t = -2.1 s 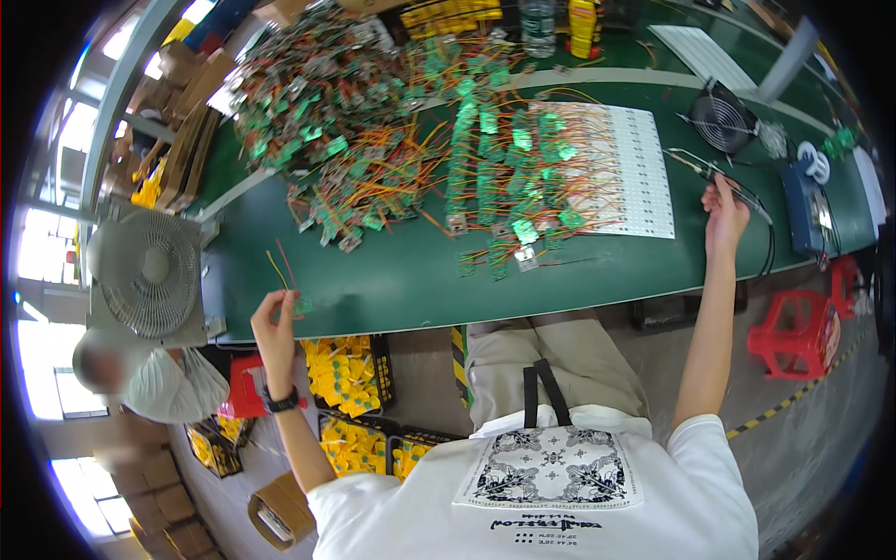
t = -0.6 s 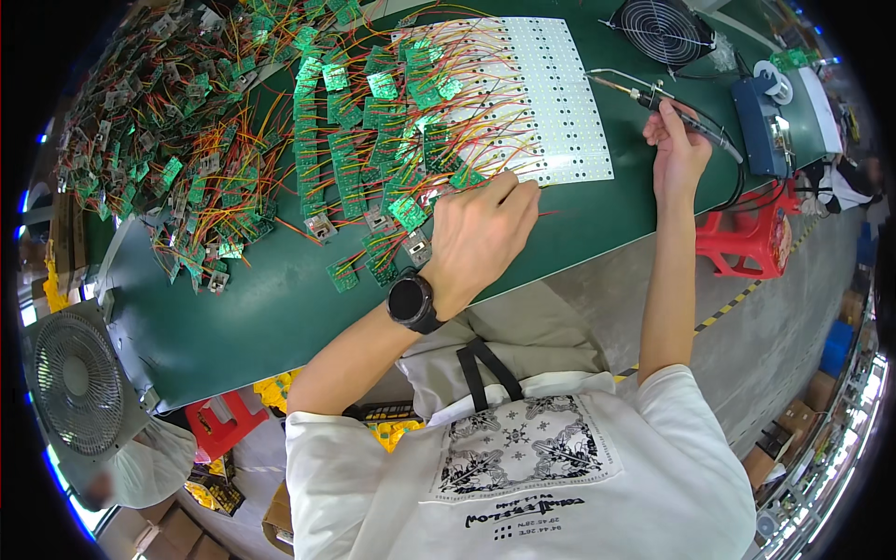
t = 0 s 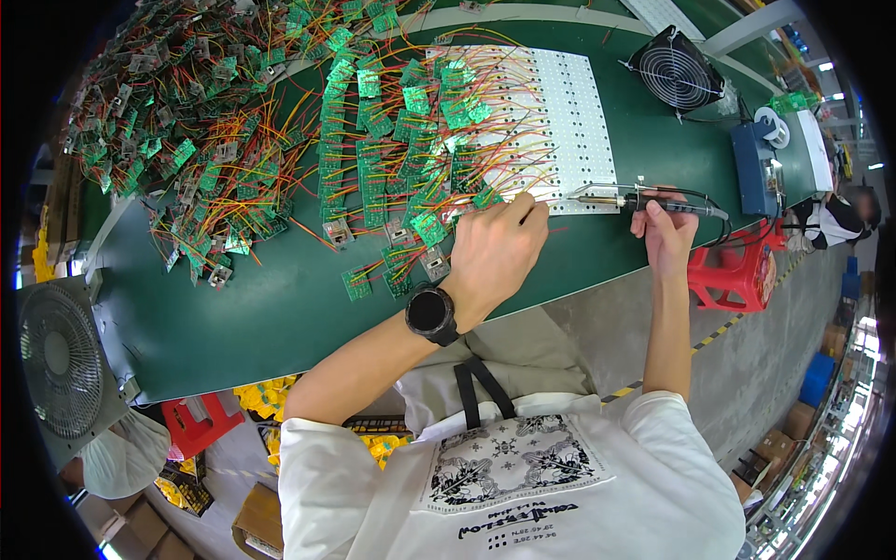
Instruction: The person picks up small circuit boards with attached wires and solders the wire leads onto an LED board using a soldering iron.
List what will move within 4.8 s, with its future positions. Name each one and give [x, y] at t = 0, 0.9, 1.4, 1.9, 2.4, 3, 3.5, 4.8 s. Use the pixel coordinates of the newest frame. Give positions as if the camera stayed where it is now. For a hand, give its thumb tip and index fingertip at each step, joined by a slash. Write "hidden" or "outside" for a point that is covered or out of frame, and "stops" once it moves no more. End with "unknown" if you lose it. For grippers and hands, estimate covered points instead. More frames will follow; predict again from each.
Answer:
soldering iron: [644, 202] [638, 203] [637, 203] [652, 189] [642, 201] [635, 207] [636, 208] [674, 114]
left hand: [538, 222]/[536, 216] [539, 223]/[533, 219] [537, 222]/[533, 220] [564, 231]/[555, 228] [544, 226]/[546, 217] [536, 226]/[543, 219] stops
right hand: [651, 203]/[648, 189] [646, 204]/[643, 191] [645, 204]/[642, 189] [662, 186]/[651, 178] [647, 202]/[644, 189] [642, 209]/[640, 193] [641, 210]/[638, 195] [678, 117]/[672, 112]

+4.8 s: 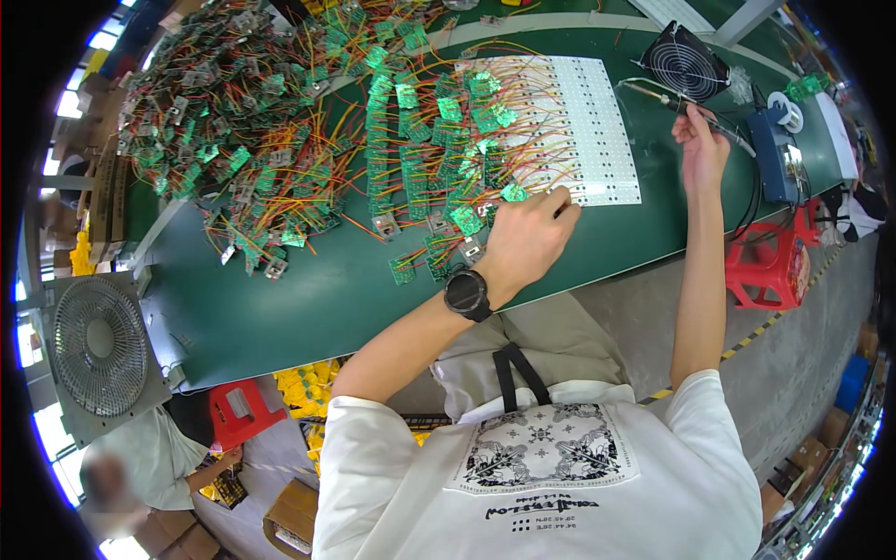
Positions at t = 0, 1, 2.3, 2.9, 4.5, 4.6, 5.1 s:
small green circuit board with wires: [514, 193] [504, 239] stops
small green circuit board with wires: hidden hidden hidden hidden [323, 222] [318, 232] [364, 266]
left hand: [564, 222]/[571, 215] outside outside unknown
right hand: [692, 110]/[687, 105] [681, 98]/[679, 100] stops

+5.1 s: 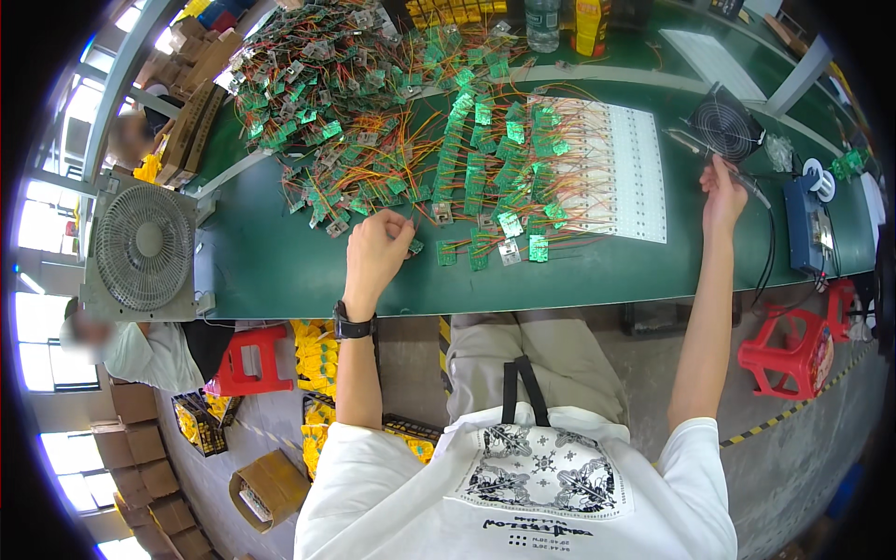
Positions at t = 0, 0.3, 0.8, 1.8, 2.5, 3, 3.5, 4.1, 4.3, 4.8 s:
small green circuit board with wires: [413, 246] [401, 238] [381, 236] [366, 205] [398, 227] [340, 225] [343, 224] [445, 310] [452, 317] [468, 333]
left hand: [403, 227]/[401, 225] [388, 215]/[391, 210] [369, 211]/[372, 205] [358, 163]/[364, 167] [373, 178]/[373, 181] [369, 159]/[363, 160] [344, 141]/[352, 139] [377, 138]/[383, 138] [397, 151]/[407, 151] [349, 331]/[365, 330]

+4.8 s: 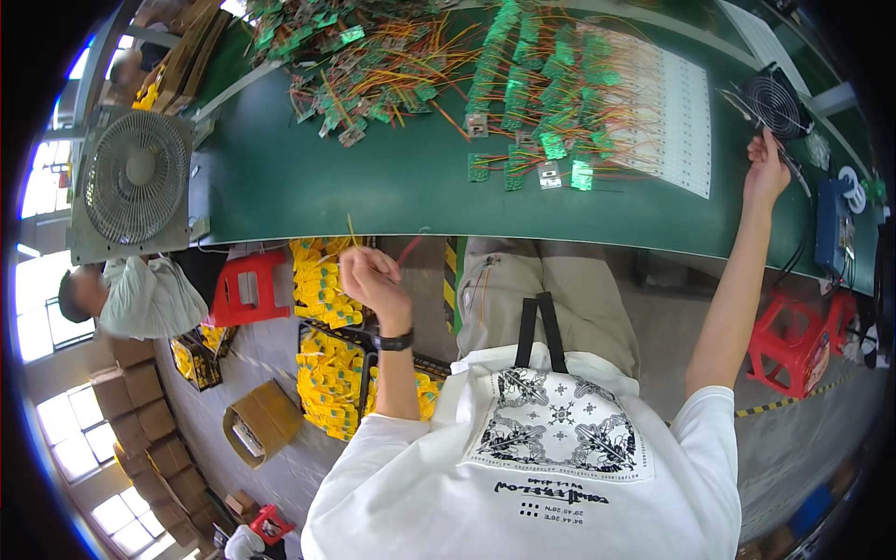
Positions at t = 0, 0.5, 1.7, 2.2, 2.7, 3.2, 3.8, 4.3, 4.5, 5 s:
small green circuit board with wires: hidden hidden hidden [415, 197] [423, 222] [417, 219] hidden hidden hidden hidden
left hand: [358, 252]/[375, 251] [492, 276]/[477, 269] [370, 69]/[364, 70] [429, 156]/[436, 162] [435, 186]/[440, 183] [419, 176]/[430, 176] [655, 58]/[648, 59] [676, 56]/[668, 53] [691, 37]/[684, 34] [674, 55]/[668, 51]

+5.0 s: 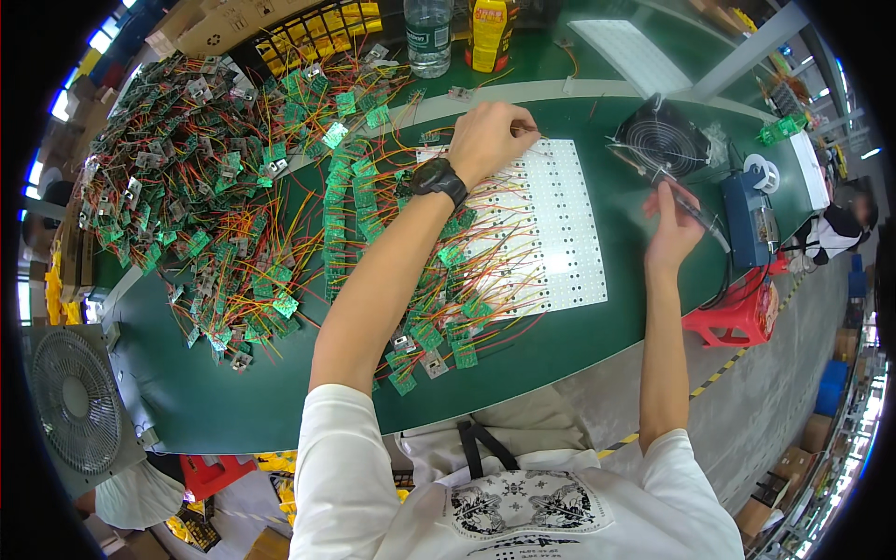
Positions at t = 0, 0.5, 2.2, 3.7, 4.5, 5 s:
soldering iron: [666, 183] [625, 147] [615, 150] [623, 151] stops
left hand: [535, 136]/[527, 131] [531, 140]/[524, 134] [528, 137]/[521, 132] [550, 125]/[540, 136] [541, 117]/[521, 128] [538, 139]/[534, 131]
right hand: [662, 184]/[666, 180] [622, 151]/[621, 146] [613, 151]/[611, 146] [621, 152]/[621, 148] stops

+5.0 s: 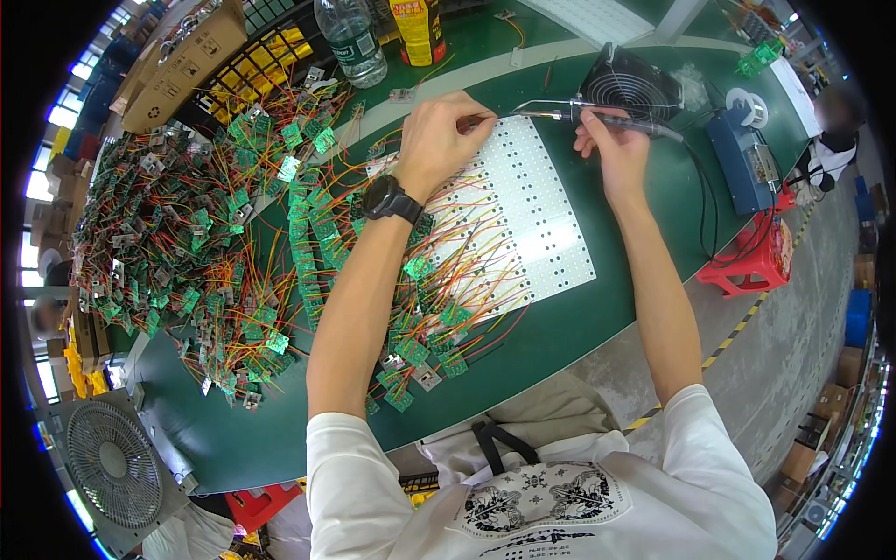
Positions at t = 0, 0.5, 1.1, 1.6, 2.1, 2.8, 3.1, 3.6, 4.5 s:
white LED board panel: [497, 213] [497, 213] [497, 213] [497, 213] [497, 213] [487, 211] [513, 240] [517, 249] [517, 249]
left hand: [491, 121]/[486, 114] [485, 124]/[480, 119] [484, 124]/[479, 118] [485, 125]/[479, 119] [490, 124]/[482, 114] [597, 297]/[569, 241] [621, 343]/[586, 284] [306, 346]/[296, 342] [236, 364]/[227, 359]

